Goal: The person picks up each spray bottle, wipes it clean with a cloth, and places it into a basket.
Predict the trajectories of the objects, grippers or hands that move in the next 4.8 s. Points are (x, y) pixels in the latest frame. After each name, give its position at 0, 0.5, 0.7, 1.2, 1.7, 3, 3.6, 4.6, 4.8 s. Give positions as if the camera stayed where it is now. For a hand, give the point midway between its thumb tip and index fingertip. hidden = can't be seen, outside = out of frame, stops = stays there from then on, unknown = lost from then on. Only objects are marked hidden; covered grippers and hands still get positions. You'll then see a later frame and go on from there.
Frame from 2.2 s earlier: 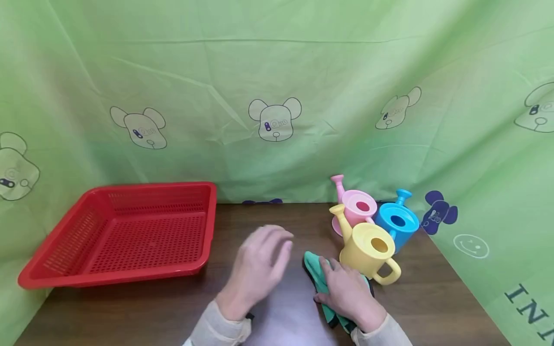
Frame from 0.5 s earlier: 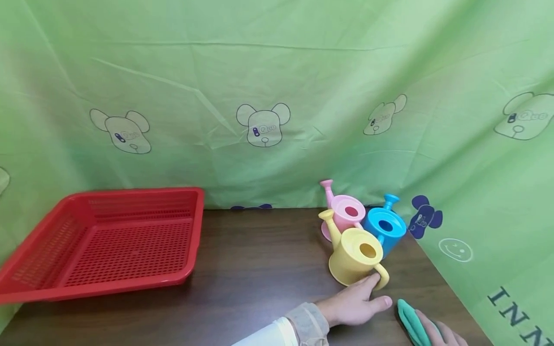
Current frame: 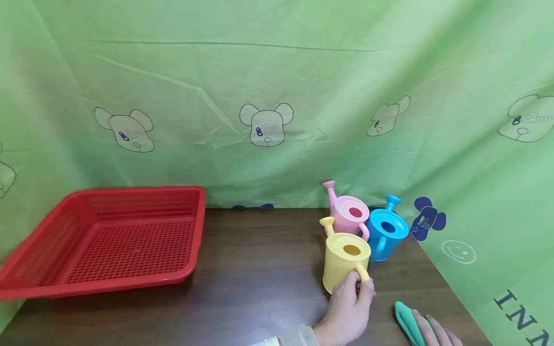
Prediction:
yellow watering can: (346, 260) (307, 242) (287, 221) (224, 201) (217, 200) (220, 189) (227, 189) (227, 186) (228, 184)
green cleaning cloth: (412, 325) (406, 323) (405, 324) (380, 310) (329, 289) (266, 213) (279, 204) (251, 211) (245, 213)
left hand: (379, 287) (320, 259) (279, 238) (193, 211) (182, 211) (197, 202) (205, 203) (214, 206) (218, 206)
right hand: (414, 329) (408, 328) (409, 330) (381, 317) (332, 282) (273, 195) (289, 189) (249, 208) (245, 212)

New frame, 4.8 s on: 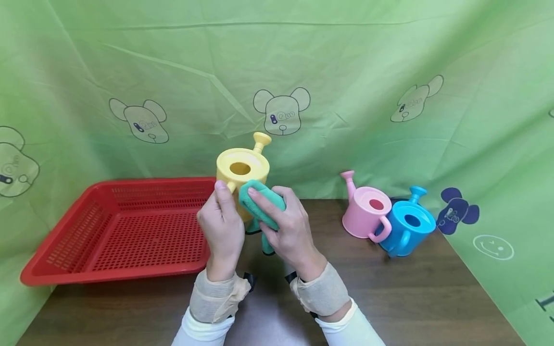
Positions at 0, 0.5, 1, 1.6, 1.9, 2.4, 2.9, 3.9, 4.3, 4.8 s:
yellow watering can: (242, 177) (226, 177) (211, 172) (208, 172) (223, 177) (239, 182) (233, 180) (214, 171) (208, 171) (204, 173)
green cleaning cloth: (261, 208) (251, 215) (245, 221) (262, 213) (265, 211) (271, 208) (261, 214) (247, 226) (253, 222) (270, 212)
left hand: (232, 200) (215, 197) (194, 200) (183, 203) (199, 201) (220, 202) (217, 200) (195, 210) (183, 211) (169, 213)
right hand: (260, 206) (249, 215) (244, 222) (261, 209) (266, 203) (271, 199) (259, 209) (245, 226) (254, 220) (271, 201)

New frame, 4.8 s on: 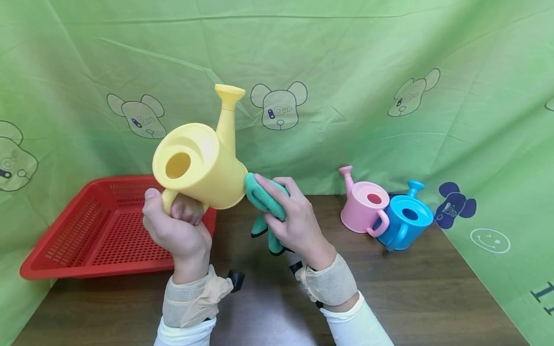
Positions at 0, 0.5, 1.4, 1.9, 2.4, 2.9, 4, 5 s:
yellow watering can: (201, 165) (220, 172) (243, 180) (243, 180) (246, 179) (252, 182) (236, 177) (256, 199)
green cleaning cloth: (267, 205) (273, 202) (285, 199) (286, 198) (290, 195) (304, 187) (286, 203) (299, 215)
left hand: (167, 205) (186, 200) (211, 200) (212, 203) (214, 204) (218, 207) (198, 205) (219, 207)
right hand: (268, 195) (274, 189) (283, 182) (285, 180) (291, 177) (309, 169) (287, 189) (291, 188)

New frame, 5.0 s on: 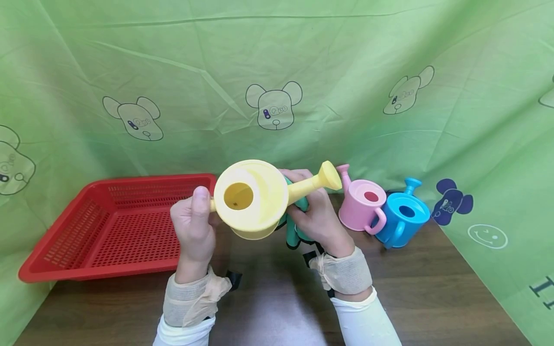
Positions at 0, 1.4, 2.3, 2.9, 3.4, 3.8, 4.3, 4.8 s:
yellow watering can: (251, 198) (220, 184) (230, 196) (219, 190) (220, 185) (212, 182) (219, 192) (215, 191)
green cleaning cloth: (294, 213) (299, 191) (310, 186) (308, 186) (288, 196) (275, 202) (282, 202) (276, 208)
left hand: (213, 207) (182, 202) (186, 212) (179, 206) (179, 205) (167, 198) (179, 195) (196, 179)
right hand: (286, 187) (301, 174) (313, 170) (311, 171) (290, 185) (277, 192) (278, 190) (270, 195)

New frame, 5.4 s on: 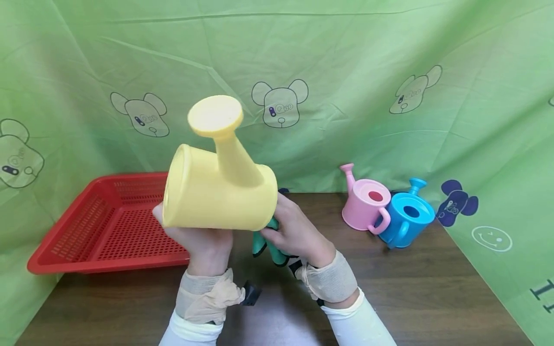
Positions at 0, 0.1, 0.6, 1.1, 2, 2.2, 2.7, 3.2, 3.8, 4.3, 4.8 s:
yellow watering can: (220, 188) (217, 187) (195, 172) (195, 171) (224, 173) (213, 170) (195, 169) (189, 168) (201, 166) (208, 167) (228, 172)
green cleaning cloth: (270, 237) (269, 238) (256, 227) (264, 215) (288, 191) (279, 192) (262, 207) (254, 220) (254, 218) (266, 207) (275, 201)
left hand: (184, 196) (182, 198) (166, 207) (178, 203) (202, 202) (196, 202) (182, 203) (177, 201) (175, 198) (175, 192) (199, 197)
right hand: (258, 218) (258, 219) (253, 219) (261, 206) (288, 178) (280, 181) (262, 199) (251, 214) (253, 209) (268, 193) (275, 184)

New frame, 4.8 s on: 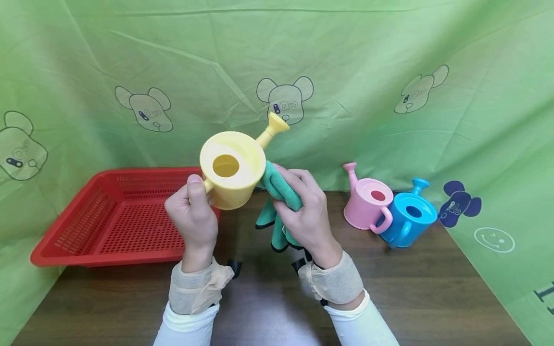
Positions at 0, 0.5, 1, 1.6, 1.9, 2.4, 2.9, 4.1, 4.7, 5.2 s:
yellow watering can: (233, 169) (232, 183) (238, 189) (247, 201) (246, 201) (235, 195) (239, 194) (241, 194) (250, 216) (267, 248)
green cleaning cloth: (280, 199) (282, 195) (283, 195) (283, 191) (277, 193) (267, 205) (276, 204) (317, 193) (300, 205) (291, 205)
left hand: (204, 193) (209, 201) (221, 205) (236, 208) (237, 205) (218, 198) (221, 198) (205, 201) (205, 207) (230, 220)
right hand: (280, 181) (283, 180) (286, 182) (284, 183) (279, 188) (270, 202) (281, 200) (321, 183) (291, 199) (288, 203)

